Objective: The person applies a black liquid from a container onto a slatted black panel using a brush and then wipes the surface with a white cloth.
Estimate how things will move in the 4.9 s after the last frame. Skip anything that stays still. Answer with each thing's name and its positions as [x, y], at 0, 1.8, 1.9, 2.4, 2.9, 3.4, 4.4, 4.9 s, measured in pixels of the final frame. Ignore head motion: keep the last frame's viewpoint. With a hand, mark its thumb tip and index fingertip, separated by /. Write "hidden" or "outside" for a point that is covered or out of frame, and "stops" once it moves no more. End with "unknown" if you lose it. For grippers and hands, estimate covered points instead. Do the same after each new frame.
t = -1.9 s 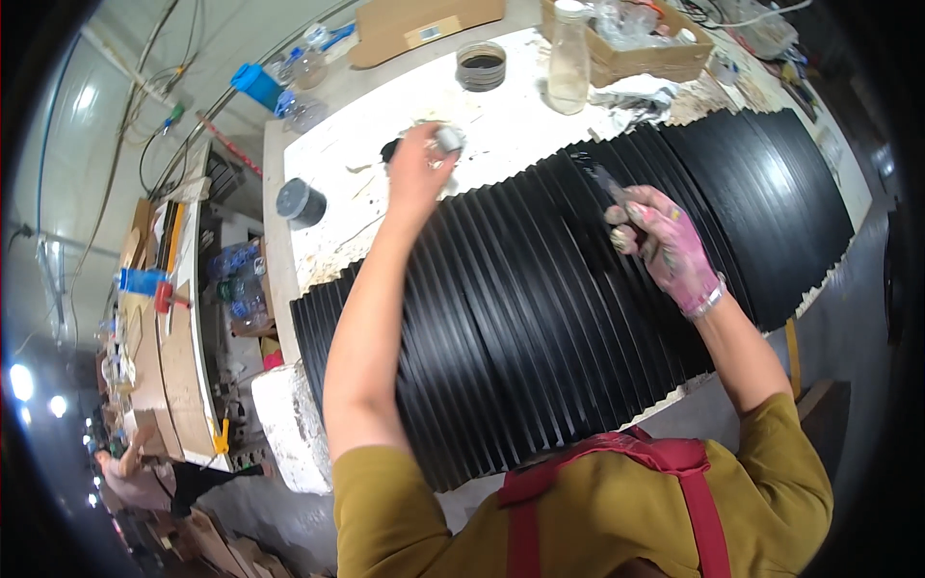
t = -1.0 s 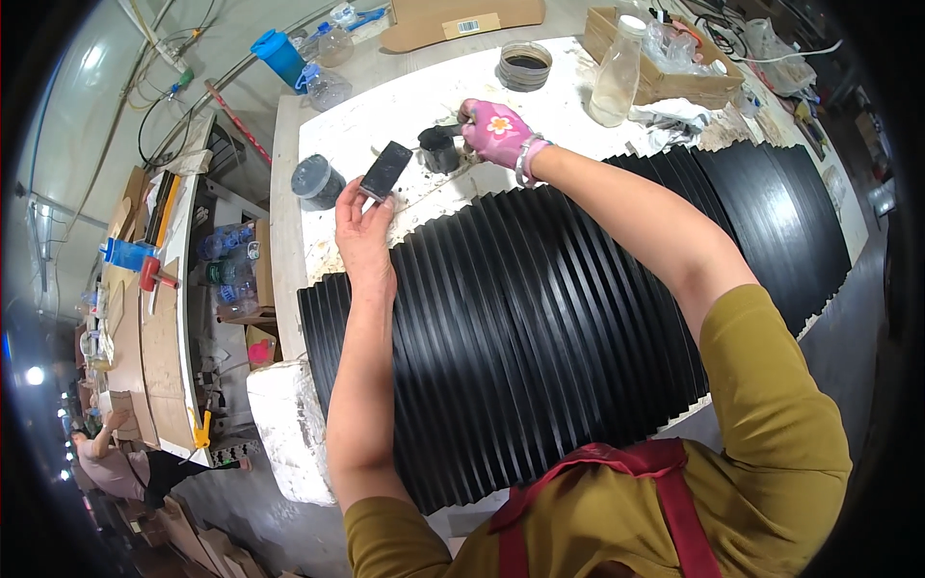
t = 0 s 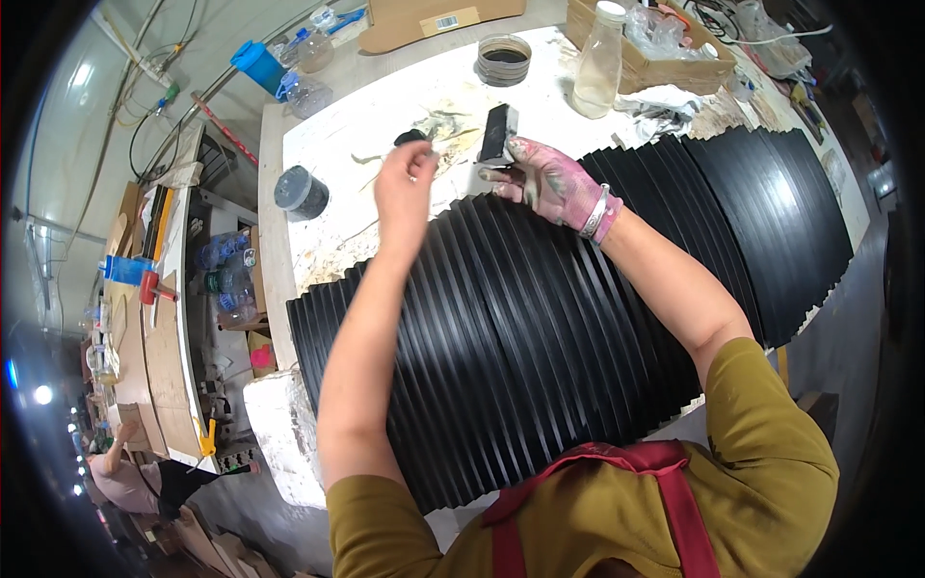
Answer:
rectangular sponge block with black face: [499, 134] [425, 138] [423, 140] [433, 137] [428, 149] [439, 138] [444, 146] [442, 150]
thin flat metal spatula: [431, 137] [385, 139] [384, 146] [395, 153] [388, 158] [405, 156] [414, 181] [430, 187]
left hand: [436, 158]/[428, 147] [362, 148]/[365, 151] [366, 153]/[371, 156] [377, 164]/[385, 165] [373, 167]/[379, 166] [394, 165]/[394, 174] [402, 196]/[407, 200] [418, 205]/[422, 208]
right hand: [511, 142]/[492, 141] [442, 132]/[434, 137] [449, 137]/[437, 145] [454, 136]/[442, 139] [448, 146]/[435, 143] [462, 131]/[448, 137] [468, 140]/[452, 143] [468, 143]/[451, 147]

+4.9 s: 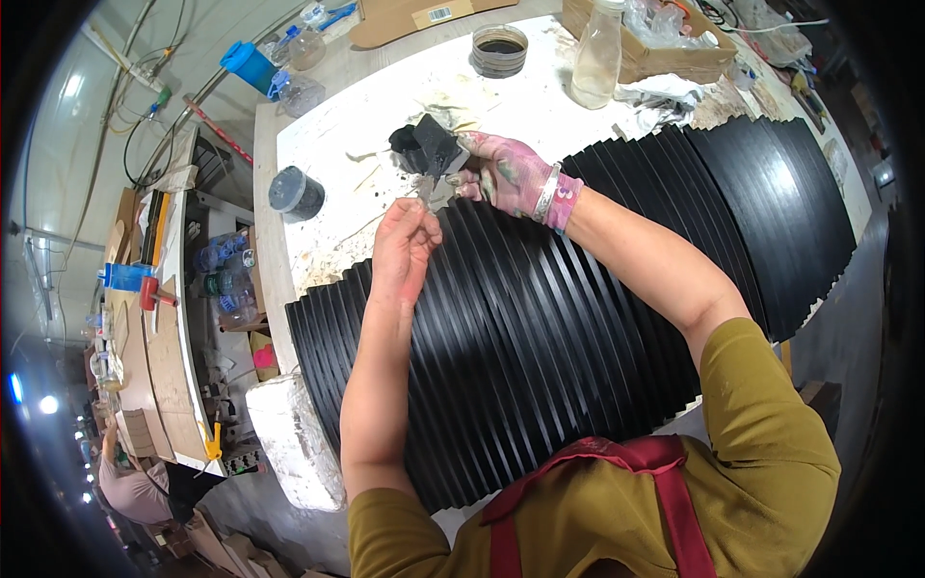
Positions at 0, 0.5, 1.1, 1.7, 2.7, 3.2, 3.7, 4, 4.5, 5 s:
rectangular sponge block with black face: [438, 146] [443, 154] [435, 162] [473, 148] [497, 176] [391, 301] [329, 364] [324, 289] [300, 342] [307, 319]
thin flat metal spatula: [426, 185] [393, 175] [417, 187] [387, 148] [405, 142] stops
left hand: [415, 204]/[418, 206] [384, 198]/[388, 199] [410, 204]/[413, 208] [376, 153]/[369, 161] [310, 189]/[309, 192] [380, 530]/[376, 525] [402, 504]/[368, 487] [401, 501]/[378, 487] stops
right hand: [464, 137]/[447, 143] [466, 148]/[448, 151] [460, 149]/[441, 156] [502, 142]/[473, 147] [527, 172]/[500, 170] [403, 317]/[391, 271] [348, 381]/[343, 356] [331, 305]/[340, 286] [310, 351]/[303, 331] [321, 337]/[313, 308]

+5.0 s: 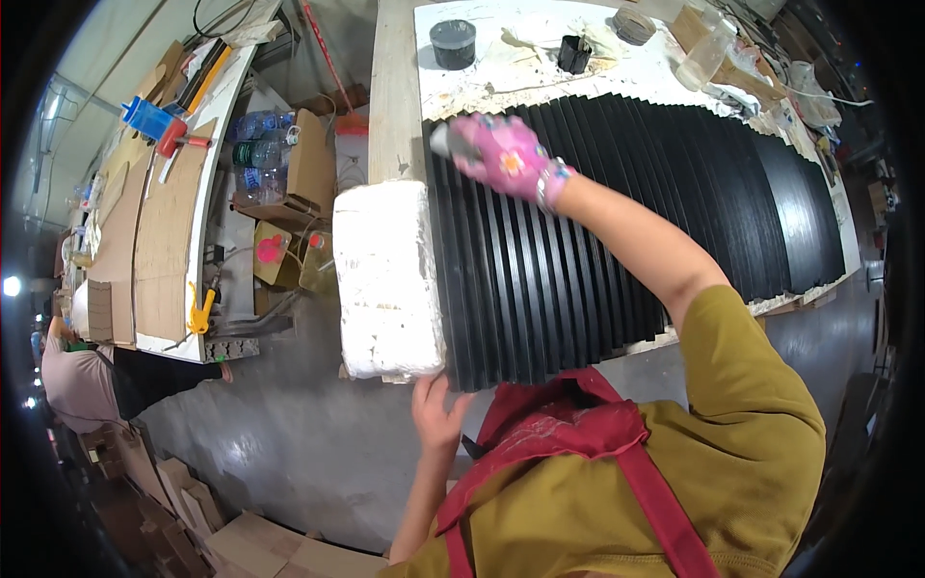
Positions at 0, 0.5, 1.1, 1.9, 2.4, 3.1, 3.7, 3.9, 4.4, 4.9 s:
rectangular sponge block with black face: [448, 140] [464, 317] [482, 288] [542, 248] [502, 406] [573, 108] [479, 150] [506, 98] [496, 247] [524, 267]
left hand: [469, 395]/[450, 375] [461, 393]/[446, 372] [471, 384]/[451, 367] [501, 384]/[457, 363] [483, 377]/[445, 361] [511, 377]/[445, 367] [500, 395]/[442, 378] [486, 406]/[445, 393] [534, 391]/[535, 383] [529, 389]/[531, 385]
right hand: [459, 161]/[458, 133] [487, 335]/[475, 302] [495, 308]/[492, 275] [555, 269]/[553, 237] [529, 400]/[514, 375] [578, 119]/[582, 105] [496, 172]/[491, 148] [512, 104]/[514, 98] [513, 271]/[506, 248] [540, 273]/[535, 261]

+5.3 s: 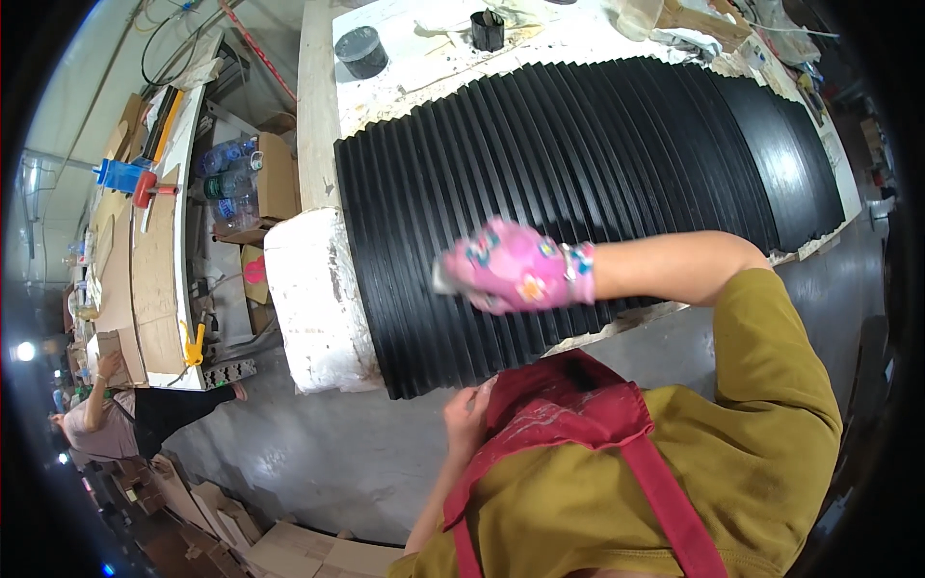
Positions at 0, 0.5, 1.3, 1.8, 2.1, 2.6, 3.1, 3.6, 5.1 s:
rectangular sponge block with black face: [447, 276] [455, 267] [456, 197] [464, 193] [472, 301] [446, 260] [465, 216] [463, 223] [456, 88]
left hand: [487, 385]/[489, 380] [487, 386]/[488, 383] [490, 385]/[491, 382] [512, 384]/[490, 370] [544, 368]/[486, 374] [549, 360]/[488, 375] [533, 371]/[485, 382] [531, 380]/[499, 385] [541, 371]/[544, 368]
right hand: [472, 259]/[460, 237] [465, 262]/[458, 245] [471, 209]/[462, 185] [486, 181]/[460, 176] [499, 277]/[465, 288] [476, 253]/[454, 253] [473, 182]/[448, 175] [499, 197]/[458, 191] [449, 110]/[450, 99]

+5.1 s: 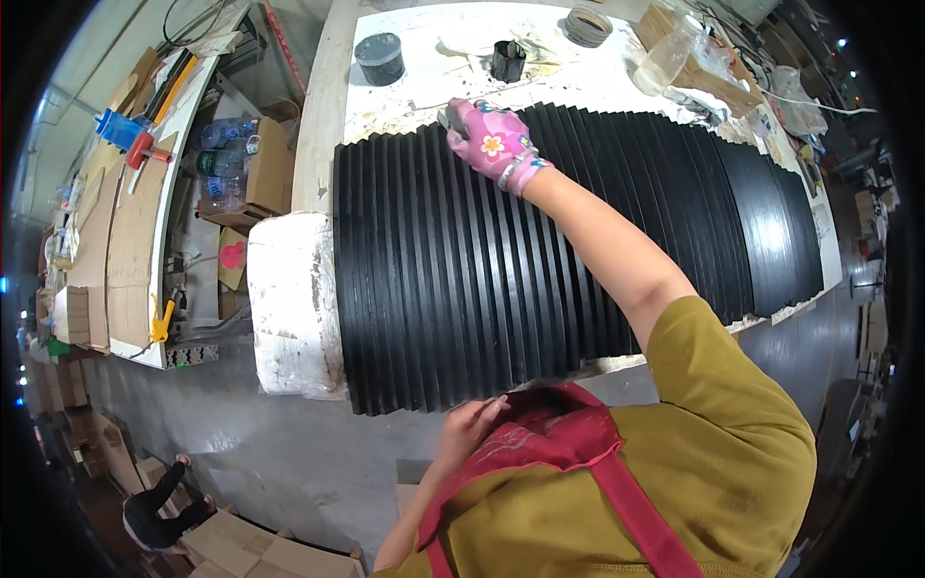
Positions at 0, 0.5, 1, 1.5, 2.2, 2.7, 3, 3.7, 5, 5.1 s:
rectangular sponge block with black face: [451, 118] [385, 200] [435, 247] [450, 238] [451, 341] [486, 325] [491, 368] [511, 167] [544, 113] [506, 207]
left hand: [498, 405]/[501, 403] [493, 406]/[498, 406] [485, 406]/[493, 408] [487, 405]/[493, 405] [486, 400]/[493, 397] [477, 400]/[482, 399] [481, 400]/[487, 393] [516, 404]/[521, 393] [545, 413]/[554, 396] [549, 414]/[558, 400]
right hand: [440, 140]/[443, 128] [408, 200]/[411, 182] [461, 229]/[457, 213] [476, 260]/[473, 249] [492, 319]/[486, 299] [507, 341]/[504, 317] [510, 377]/[509, 346] [508, 187]/[515, 160] [553, 124]/[553, 113] [516, 227]/[508, 210]

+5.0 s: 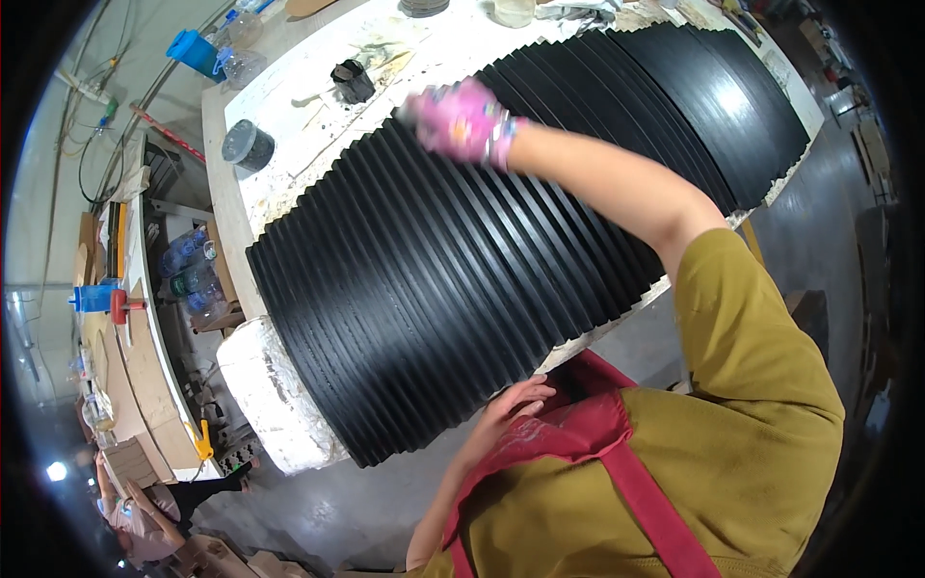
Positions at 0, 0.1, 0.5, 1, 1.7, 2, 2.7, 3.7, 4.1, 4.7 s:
rectangular sponge block with black face: [408, 113] [399, 237] [444, 280] [493, 331] [527, 57] [515, 46] [574, 272] [571, 33] [559, 33] [612, 187]
left hand: [539, 405]/[546, 383] [543, 405]/[550, 387] [547, 392]/[557, 384] [551, 387]/[552, 364] [599, 372]/[597, 347] [602, 353]/[598, 332] [604, 345]/[603, 332] [619, 338]/[613, 320] [626, 336]/[620, 320] [620, 323]/[613, 304]
right hand: [420, 119]/[417, 107] [417, 252]/[402, 239] [467, 281]/[464, 271] [520, 327]/[512, 315] [520, 75]/[522, 61] [509, 70]/[507, 65] [593, 277]/[585, 265] [578, 45]/[576, 29] [560, 42]/[559, 32] [629, 206]/[624, 179]

